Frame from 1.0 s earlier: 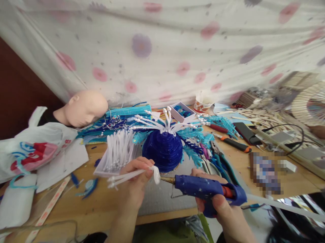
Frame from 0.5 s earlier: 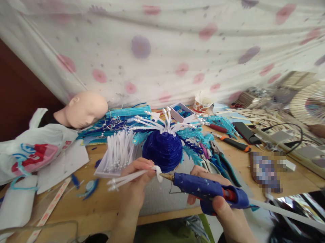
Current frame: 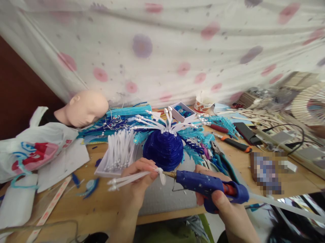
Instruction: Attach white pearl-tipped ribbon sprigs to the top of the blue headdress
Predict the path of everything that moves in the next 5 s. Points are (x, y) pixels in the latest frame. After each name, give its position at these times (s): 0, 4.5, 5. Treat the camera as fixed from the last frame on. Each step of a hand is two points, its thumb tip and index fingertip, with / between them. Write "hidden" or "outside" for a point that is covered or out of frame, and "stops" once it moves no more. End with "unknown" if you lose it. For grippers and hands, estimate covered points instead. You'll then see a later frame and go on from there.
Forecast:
white pearl-tipped ribbon sprig: (136, 176) (155, 123) (155, 121)
left hand: (156, 171)/(153, 171) (158, 125)/(159, 126) (158, 126)/(158, 127)

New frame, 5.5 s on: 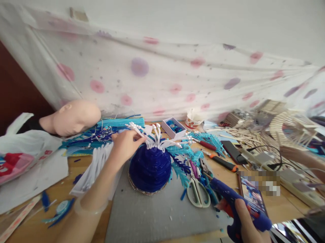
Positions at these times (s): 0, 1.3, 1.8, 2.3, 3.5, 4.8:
blue hot glue gun: (236, 201) (239, 197) (239, 193) (237, 185) (228, 177) (228, 177)
right hand: (234, 194)/(228, 204) (236, 188)/(227, 200) (235, 184)/(225, 195) (228, 174)/(224, 187) (214, 189)/(219, 201) (209, 169)/(210, 185)

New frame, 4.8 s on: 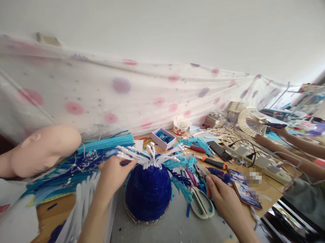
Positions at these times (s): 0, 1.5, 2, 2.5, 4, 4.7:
left hand: (133, 159)/(134, 161) (136, 161)/(138, 153) (137, 161)/(136, 161) stops
right hand: (206, 176)/(210, 191) outside outside outside (143, 240)/(143, 242) (149, 169)/(146, 170)

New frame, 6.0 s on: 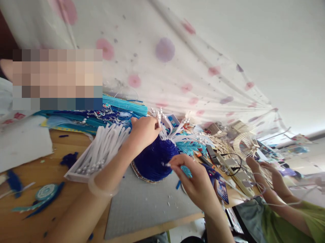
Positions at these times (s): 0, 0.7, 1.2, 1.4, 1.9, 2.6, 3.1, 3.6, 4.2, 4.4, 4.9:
tiny white ribbon scrap: (168, 165) (156, 177) (168, 147) hidden hidden hidden hidden hidden hidden hidden hidden
right hand: (171, 165)/(170, 169) (160, 174)/(159, 177) (171, 149)/(170, 151) (169, 138)/(167, 139) (169, 137)/(168, 140) (171, 136)/(171, 140) (167, 138)/(168, 142) (169, 138)/(167, 141) (169, 135)/(172, 139) (168, 134)/(171, 139) (170, 133)/(170, 138)

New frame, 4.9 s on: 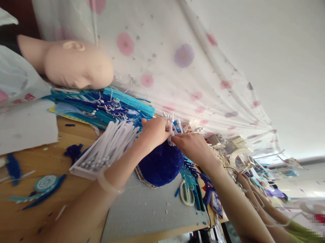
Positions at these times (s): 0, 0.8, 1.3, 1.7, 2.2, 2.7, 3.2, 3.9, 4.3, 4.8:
right hand: (180, 140)/(178, 145) (178, 142)/(178, 147) (176, 140)/(178, 145) (178, 145)/(178, 149) (176, 143)/(174, 144) (174, 145)/(173, 147) (174, 142)/(173, 144) (177, 143)/(175, 145) (178, 146)/(177, 149) (179, 145)/(176, 146)

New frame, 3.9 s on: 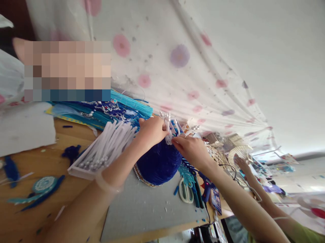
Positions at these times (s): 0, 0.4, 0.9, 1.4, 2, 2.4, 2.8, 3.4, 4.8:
right hand: (175, 141)/(173, 144) (176, 144)/(175, 147) (176, 143)/(174, 144) (175, 145)/(173, 148) (187, 153)/(184, 157) (203, 163)/(195, 165) (209, 167)/(201, 168) (174, 145)/(171, 146) (175, 147)/(176, 151)

